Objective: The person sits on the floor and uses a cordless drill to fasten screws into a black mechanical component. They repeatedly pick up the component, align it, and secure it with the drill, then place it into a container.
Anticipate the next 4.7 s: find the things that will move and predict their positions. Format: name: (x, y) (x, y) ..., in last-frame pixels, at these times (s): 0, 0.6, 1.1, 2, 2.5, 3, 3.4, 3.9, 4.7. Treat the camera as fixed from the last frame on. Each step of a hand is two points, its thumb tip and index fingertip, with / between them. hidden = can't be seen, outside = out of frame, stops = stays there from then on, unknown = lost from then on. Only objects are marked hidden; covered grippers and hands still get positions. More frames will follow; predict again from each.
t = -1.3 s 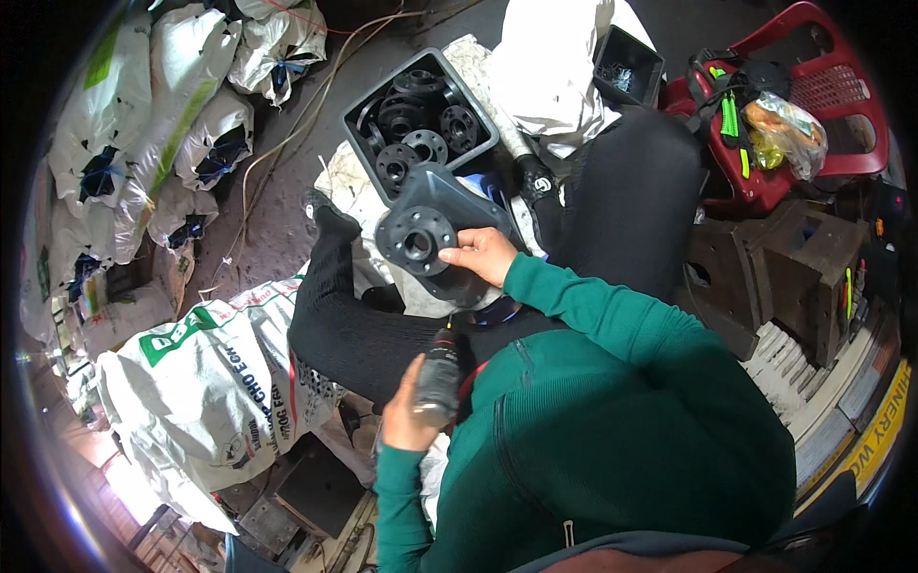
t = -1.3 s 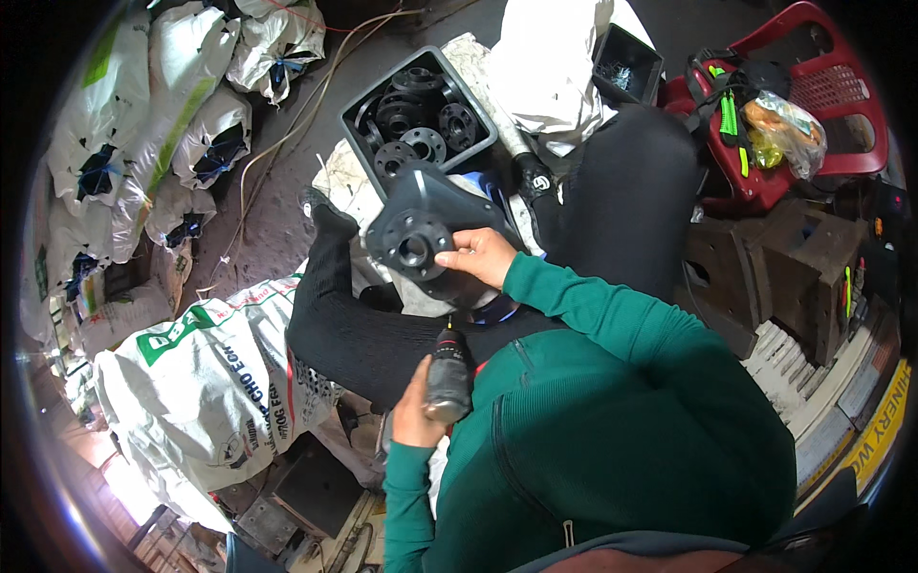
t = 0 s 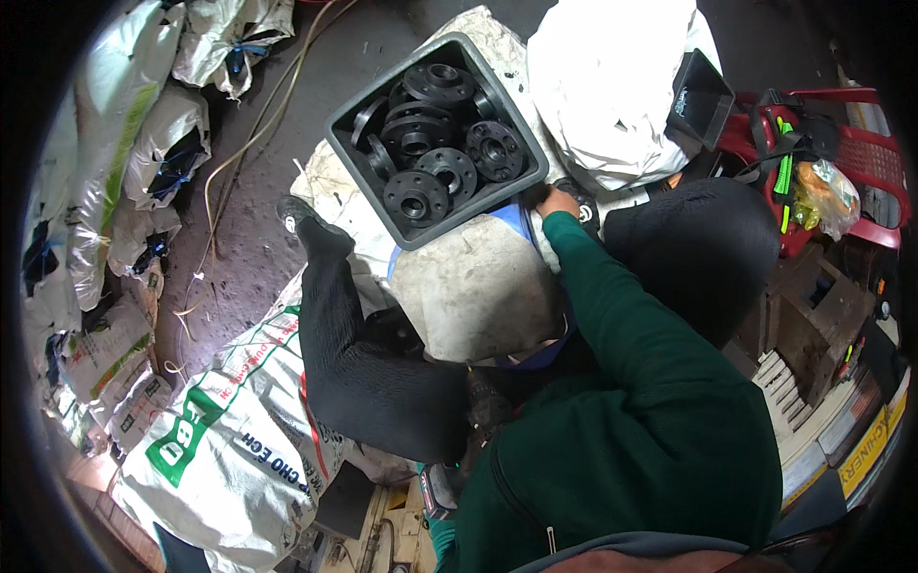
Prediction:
cordless drill: (480, 415) (480, 415) (480, 415) (480, 415) (480, 415) (470, 441) (465, 478) (458, 483) (469, 479)
black round flange with holes: (415, 201) (415, 201) (415, 201) (416, 181) (474, 308) (467, 330) stops
handful of silver screws: hidden hidden hidden hidden hidden (535, 288) (518, 366) (527, 367) (534, 365)
left hand: (424, 440)/(418, 444) outside (177, 476)/(177, 472) (387, 327)/(377, 309) (452, 435)/(435, 405) (489, 459)/(447, 427) (500, 482)/(450, 453) (502, 495)/(444, 455) (495, 484)/(451, 454)
right hand: (538, 201)/(546, 196) (540, 178)/(552, 185) (549, 141)/(550, 145) (423, 159)/(439, 149) (488, 275)/(494, 271) (509, 270)/(494, 273) (501, 320)/(470, 354) (503, 358)/(484, 356) (504, 366)/(489, 362)

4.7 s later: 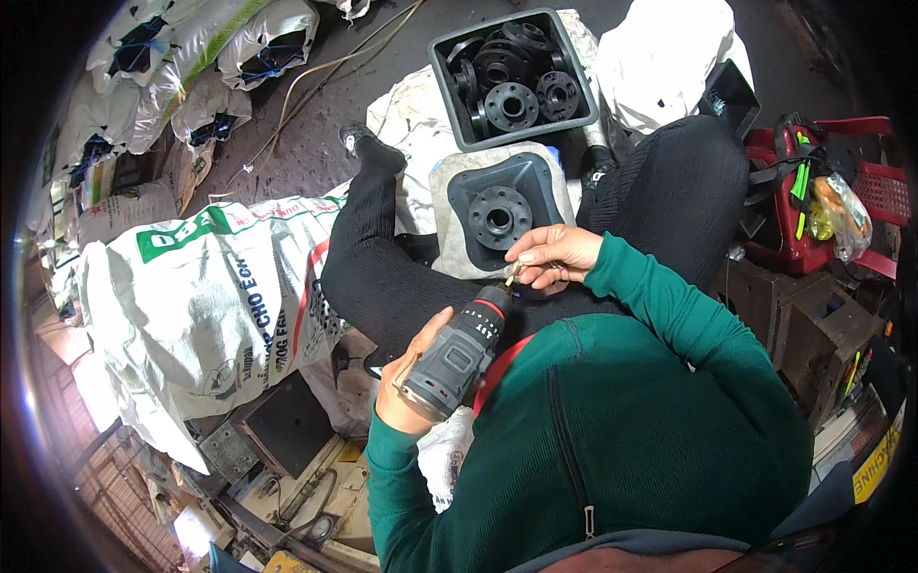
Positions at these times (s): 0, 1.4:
cordless drill: (453, 358) (406, 250)
left hand: (477, 381)/(446, 315) (441, 272)/(420, 257)
right hand: (523, 256)/(508, 257) (503, 203)/(511, 216)

